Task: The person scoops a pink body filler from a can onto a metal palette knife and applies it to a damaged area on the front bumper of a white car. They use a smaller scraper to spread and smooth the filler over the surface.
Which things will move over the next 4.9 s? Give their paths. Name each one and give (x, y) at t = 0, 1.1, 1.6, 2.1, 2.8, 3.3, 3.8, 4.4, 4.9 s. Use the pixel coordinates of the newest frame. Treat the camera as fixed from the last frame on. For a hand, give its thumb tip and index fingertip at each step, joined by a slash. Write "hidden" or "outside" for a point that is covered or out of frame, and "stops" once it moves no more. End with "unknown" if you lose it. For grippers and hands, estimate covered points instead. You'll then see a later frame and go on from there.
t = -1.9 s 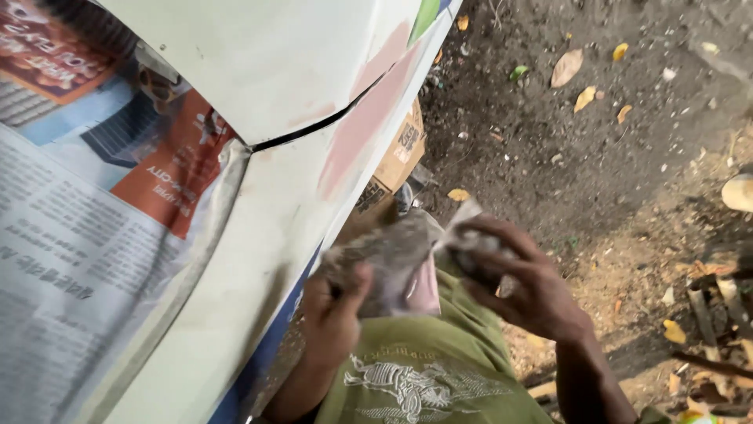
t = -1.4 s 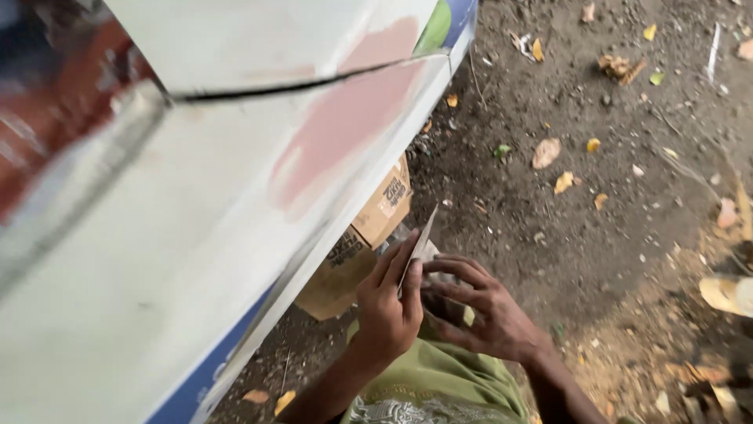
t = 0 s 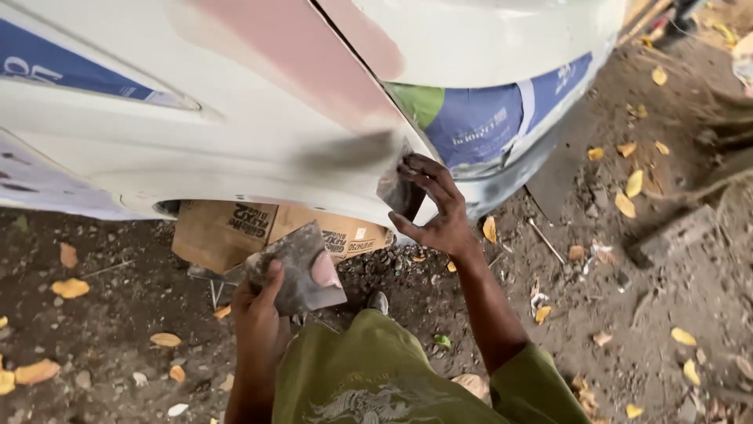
metal palette plate with pink filler blob: (299, 271) (274, 251) (258, 247) (245, 246) (229, 246) (287, 248) (284, 232) (262, 253) (267, 248)
flat metal scraper: (400, 186) (383, 143) (368, 119) (349, 95) (307, 15) (416, 173) (282, 303) (287, 161) outside
left hand: (274, 265)/(277, 256) (249, 246)/(253, 240) (236, 246)/(247, 249) (221, 242)/(224, 230) (204, 241)/(204, 226) (269, 235)/(279, 226) (259, 245)/(270, 239) (253, 255)/(249, 252) (248, 242)/(254, 242)
right hand: (394, 215)/(401, 173) (381, 181)/(386, 137) (370, 162)/(373, 109) (351, 141)/(356, 81) (318, 66)/outside (479, 175)/(425, 134) (323, 286)/(318, 240) (296, 211)/(279, 153) outside

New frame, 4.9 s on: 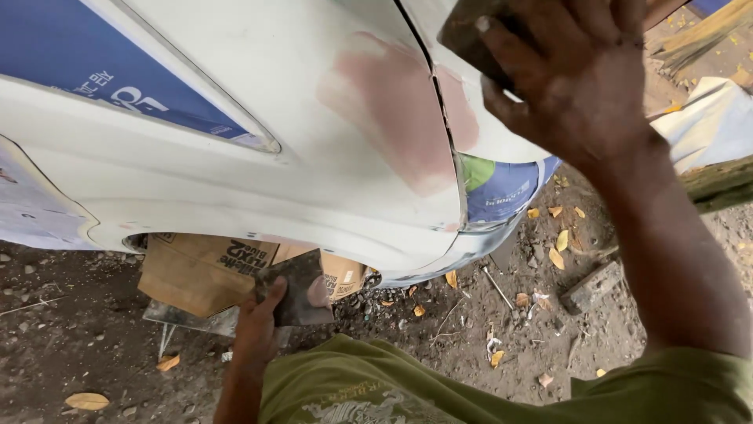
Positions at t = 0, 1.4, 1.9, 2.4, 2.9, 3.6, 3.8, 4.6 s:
metal palette plate with pink filler blob: (296, 290) (292, 289) (366, 281) (347, 264) (322, 274) (323, 277) (341, 281) (408, 262)
flat metal scraper: (485, 38) (482, 125) (448, 268) (483, 211) (461, 94) (465, 173) (488, 230) (438, 273)
left hand: (279, 282)/(282, 282) (280, 278)/(287, 279) (354, 269)/(363, 276) (329, 260)/(336, 260) (303, 266)/(307, 270) (306, 268)/(313, 271) (325, 269)/(338, 274) (402, 271)/(409, 250)
right hand: (513, 82)/(501, 44) (477, 159)/(477, 138) (443, 309)/(447, 273) (502, 250)/(499, 202) (490, 120)/(474, 89) (480, 193)/(481, 170) (501, 249)/(500, 220) (421, 303)/(423, 275)

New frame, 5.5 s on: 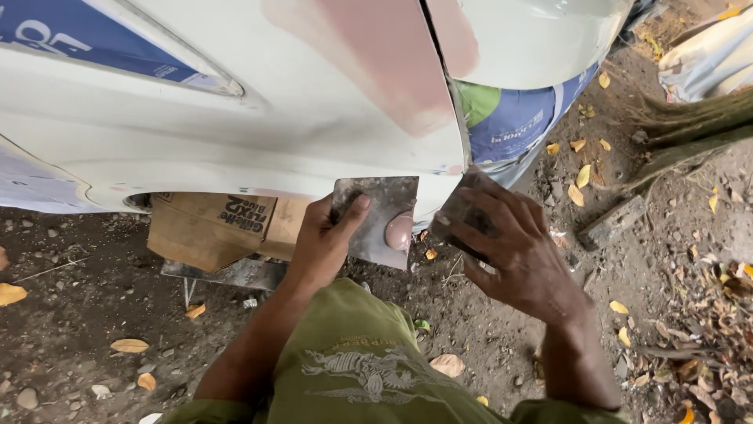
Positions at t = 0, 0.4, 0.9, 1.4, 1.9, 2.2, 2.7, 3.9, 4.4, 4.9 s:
metal palette plate with pink filler blob: (375, 219) (387, 228) (380, 229) (388, 239) (444, 250) (417, 231) (351, 231) (468, 216) (428, 169) (369, 181)
flat metal scraper: (473, 214) (450, 270) (492, 277) (486, 283) (481, 287) (422, 285) (400, 243) (540, 192) (513, 133) outside
left hand: (364, 201)/(353, 230) (380, 212)/(367, 235) (376, 214)/(372, 229) (387, 222)/(387, 228) (436, 259)/(452, 240) (418, 247)/(430, 216) (338, 224)/(348, 235) (452, 210)/(456, 227) (410, 162)/(411, 178) (351, 180)/(352, 171)
right hand: (463, 256)/(444, 220) (471, 304)/(415, 240) (491, 330)/(476, 231) outside (460, 306)/(476, 272) (407, 303)/(406, 275) (399, 295)/(394, 261) (540, 235)/(535, 213) (530, 176)/(502, 160) (557, 20)/outside

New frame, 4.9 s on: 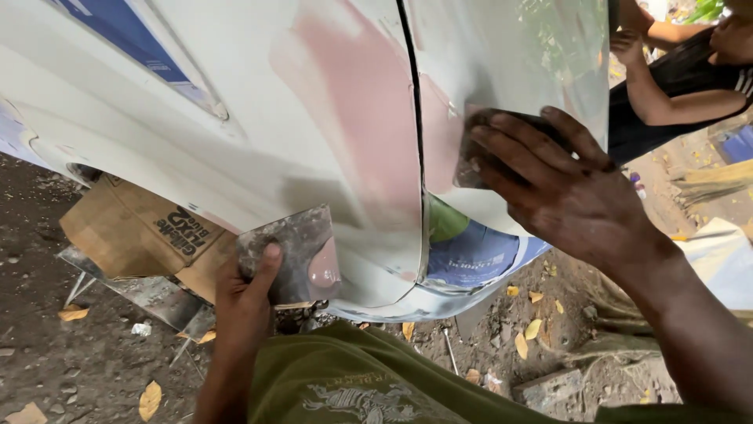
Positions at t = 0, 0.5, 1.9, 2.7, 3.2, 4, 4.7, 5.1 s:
metal palette plate with pink filler blob: (292, 257) (285, 251) (347, 249) (291, 259) (283, 258) (272, 257) (266, 257) (285, 256)
flat metal scraper: (500, 148) (491, 133) (467, 264) (475, 155) (477, 151) (475, 136) (477, 106) (517, 111)
left hand: (272, 249)/(280, 239) (265, 246)/(272, 245) (333, 239)/(338, 254) (276, 248)/(287, 250) (266, 251)/(278, 247) (255, 250)/(269, 247) (251, 250)/(263, 249) (270, 253)/(282, 249)
right hand: (510, 189)/(485, 157) (514, 168)/(482, 143) (468, 313)/(448, 284) (479, 201)/(451, 174) (492, 198)/(458, 174) (493, 180)/(452, 153) (504, 161)/(464, 129) (536, 166)/(502, 126)

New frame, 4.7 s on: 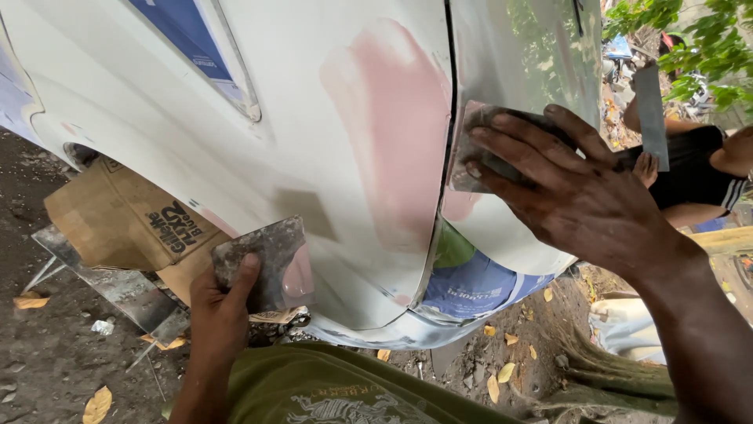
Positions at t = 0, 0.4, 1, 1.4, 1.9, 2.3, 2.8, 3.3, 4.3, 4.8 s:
metal palette plate with pink filler blob: (265, 266) (285, 268) (368, 245) (325, 248) (291, 247) (306, 260) (358, 269) (302, 282) (371, 294) (373, 307)
flat metal scraper: (497, 148) (533, 158) (460, 288) (501, 181) (495, 146) (556, 177) (475, 275) (504, 224) (443, 325) (397, 328)
left hand: (251, 258)/(262, 258) (271, 263)/(282, 261) (356, 241)/(357, 259) (309, 251)/(320, 255) (277, 246)/(284, 242) (296, 261)/(304, 255) (346, 267)/(336, 293) (295, 279)/(302, 280) (355, 279)/(366, 282) (369, 326)/(373, 290)
right hand: (515, 203)/(482, 168) (544, 211)/(518, 170) (471, 338)/(434, 308) (510, 231)/(473, 200) (510, 197)/(481, 161) (565, 235)/(533, 196) (481, 325)/(458, 292) (504, 256)/(480, 228) (436, 379)/(434, 348) (386, 369)/(379, 331)

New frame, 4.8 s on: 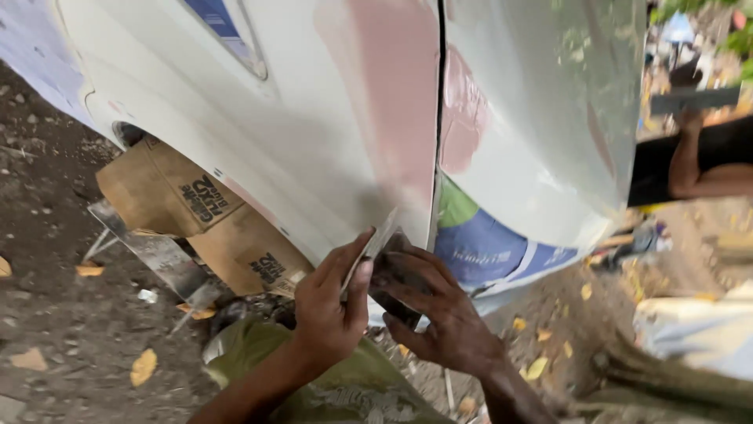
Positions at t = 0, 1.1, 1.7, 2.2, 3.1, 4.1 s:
metal palette plate with pink filler blob: (372, 251) (280, 189) (249, 211) (238, 212) (234, 218) (233, 221)
flat metal scraper: (400, 280) (411, 222) (490, 86) (494, 97) (489, 130) (483, 159)
left hand: (368, 269)/(371, 235) (272, 174)/(273, 203) (234, 193)/(244, 214) (224, 195)/(238, 209) (219, 199)/(228, 223) (220, 204)/(229, 225)
right hand: (390, 321)/(382, 281) (392, 272)/(384, 234) (444, 120)/(460, 76) (450, 133)/(457, 91) (448, 164)/(456, 128) (448, 188)/(455, 164)

